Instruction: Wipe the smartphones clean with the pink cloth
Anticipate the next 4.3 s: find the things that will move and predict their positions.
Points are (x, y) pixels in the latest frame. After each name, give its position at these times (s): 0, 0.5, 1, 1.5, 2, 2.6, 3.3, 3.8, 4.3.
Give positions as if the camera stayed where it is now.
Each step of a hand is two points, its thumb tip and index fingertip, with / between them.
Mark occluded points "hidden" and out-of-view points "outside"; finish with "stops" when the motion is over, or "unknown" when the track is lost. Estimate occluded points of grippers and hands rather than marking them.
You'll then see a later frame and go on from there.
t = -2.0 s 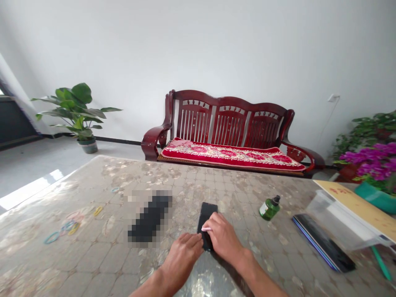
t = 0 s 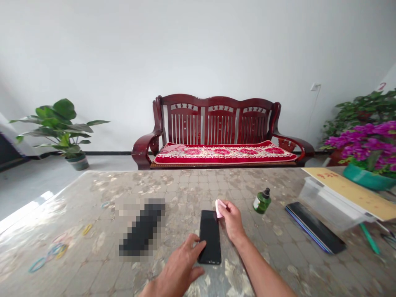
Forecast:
small pink cloth: (220, 208) (213, 217) (206, 212) (204, 211) (203, 213) (202, 224) (205, 225) (208, 221) (210, 219)
left hand: (196, 273)/(206, 246) (207, 266)/(211, 259) (209, 264)/(209, 262) (210, 263)/(208, 264) (210, 262)/(208, 263) (209, 264)/(208, 263) (209, 262)/(209, 263) (209, 262)/(209, 261) (210, 261)/(210, 259)
right hand: (219, 205)/(217, 203) (215, 217)/(210, 220) (209, 211)/(204, 217) (207, 211)/(203, 216) (206, 213)/(202, 218) (205, 222)/(201, 228) (208, 223)/(204, 229) (210, 220)/(206, 226) (212, 218)/(209, 224)

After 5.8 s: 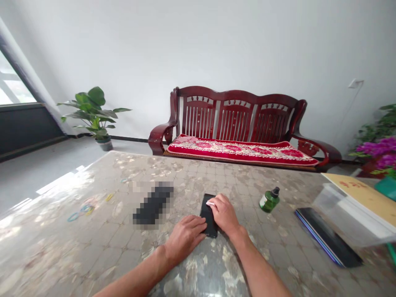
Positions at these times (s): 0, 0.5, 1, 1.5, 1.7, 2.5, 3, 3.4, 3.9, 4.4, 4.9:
black smartphone: (209, 216) (209, 216) (209, 215) (206, 211) (201, 213) (204, 208) (205, 212) stops
small pink cloth: (210, 203) (213, 205) (213, 208) (215, 207) (208, 211) (215, 203) (216, 204) (220, 202) (219, 202) (216, 202) (209, 203)
left hand: (204, 233)/(208, 228) (207, 234)/(209, 229) (216, 233)/(209, 222) (203, 228)/(203, 209) (193, 231)/(201, 213) (187, 217)/(189, 196) (191, 220)/(194, 204) (195, 222)/(195, 204) (197, 222)/(197, 204) stops
right hand: (212, 204)/(208, 206) (215, 207)/(211, 209) (215, 208)/(211, 210) (216, 206)/(211, 208) (211, 209)/(208, 213) (218, 203)/(213, 206) (220, 204)/(213, 206) (224, 203)/(216, 205) (225, 205)/(216, 205) (221, 204)/(213, 204) (213, 203)/(205, 206)

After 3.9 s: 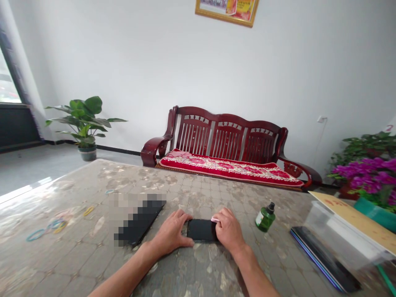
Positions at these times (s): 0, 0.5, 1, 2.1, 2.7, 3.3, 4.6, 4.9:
small pink cloth: (215, 219) (212, 219) (205, 220) (196, 232) (210, 234) (216, 231) (218, 228) (218, 231)
right hand: (221, 223)/(211, 223) (218, 222)/(208, 222) (209, 221)/(200, 223) (203, 235)/(193, 238) (218, 238)/(207, 240) (223, 234)/(211, 235) (219, 226)/(216, 221) (219, 229)/(217, 231)

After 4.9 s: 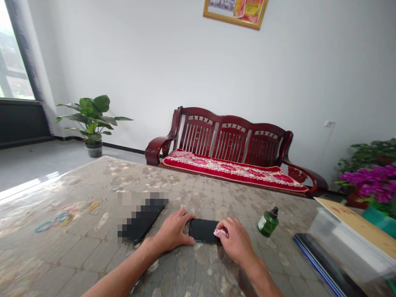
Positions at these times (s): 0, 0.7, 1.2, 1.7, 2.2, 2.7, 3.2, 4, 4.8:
small pink cloth: (220, 233) (224, 223) (225, 225) (226, 227) (224, 223) (204, 221) (199, 223) (209, 222) (221, 222)
right hand: (221, 231)/(218, 232) (225, 223)/(219, 225) (228, 226)/(221, 223) (229, 230)/(222, 226) (228, 224)/(222, 225) (208, 220)/(204, 224) (203, 223)/(197, 227) (214, 224)/(208, 226) (223, 225)/(217, 225)

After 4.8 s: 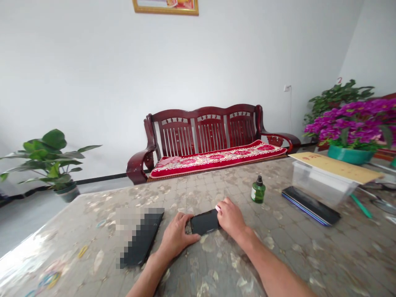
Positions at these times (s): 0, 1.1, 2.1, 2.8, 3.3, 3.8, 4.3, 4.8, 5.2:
black smartphone: (206, 222) (208, 218) (203, 214) (200, 217) (201, 215) (202, 214) (201, 218) stops
small pink cloth: (218, 209) (221, 199) (197, 214) (212, 203) (219, 198) (222, 202) (215, 202) (214, 208) (208, 216)
left hand: (194, 235)/(194, 218) (194, 235)/(192, 216) (191, 222)/(191, 220) (191, 224)/(190, 222) (191, 222)/(189, 220) (189, 218)/(189, 210) (189, 218)/(191, 213) (193, 232)/(192, 211) (192, 233)/(191, 211)
right hand: (221, 210)/(217, 212) (220, 197)/(218, 196) (204, 213)/(196, 214) (215, 205)/(209, 206) (221, 199)/(216, 198) (225, 203)/(221, 205) (215, 201)/(212, 201) (215, 205)/(213, 207) (212, 215)/(206, 218)

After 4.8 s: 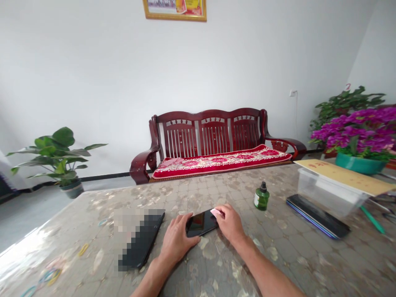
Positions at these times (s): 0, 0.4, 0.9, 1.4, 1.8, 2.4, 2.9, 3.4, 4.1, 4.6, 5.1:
black smartphone: (202, 223) (202, 223) (202, 224) (202, 225) (203, 224) (204, 218) (204, 216) (204, 218) (202, 221) (210, 226) (210, 226)
small pink cloth: (216, 213) (209, 221) (204, 220) (206, 215) (213, 211) (218, 206) (219, 205) (222, 207) (211, 215) (214, 210) (212, 215)
left hand: (193, 237)/(193, 215) (193, 237)/(192, 214) (189, 238)/(193, 215) (190, 238)/(194, 221) (191, 238)/(194, 224) (193, 227)/(196, 221) (193, 224)/(196, 220) (196, 233)/(197, 223) (195, 236)/(195, 224) (205, 252)/(207, 239) (207, 253)/(214, 240)
right hand: (217, 210)/(214, 212) (213, 220)/(207, 223) (208, 219)/(202, 222) (208, 216)/(204, 218) (214, 211)/(212, 214) (221, 205)/(216, 205) (220, 206)/(215, 206) (224, 208)/(218, 206) (213, 213)/(209, 215) (214, 208)/(212, 208) (213, 213)/(209, 213)

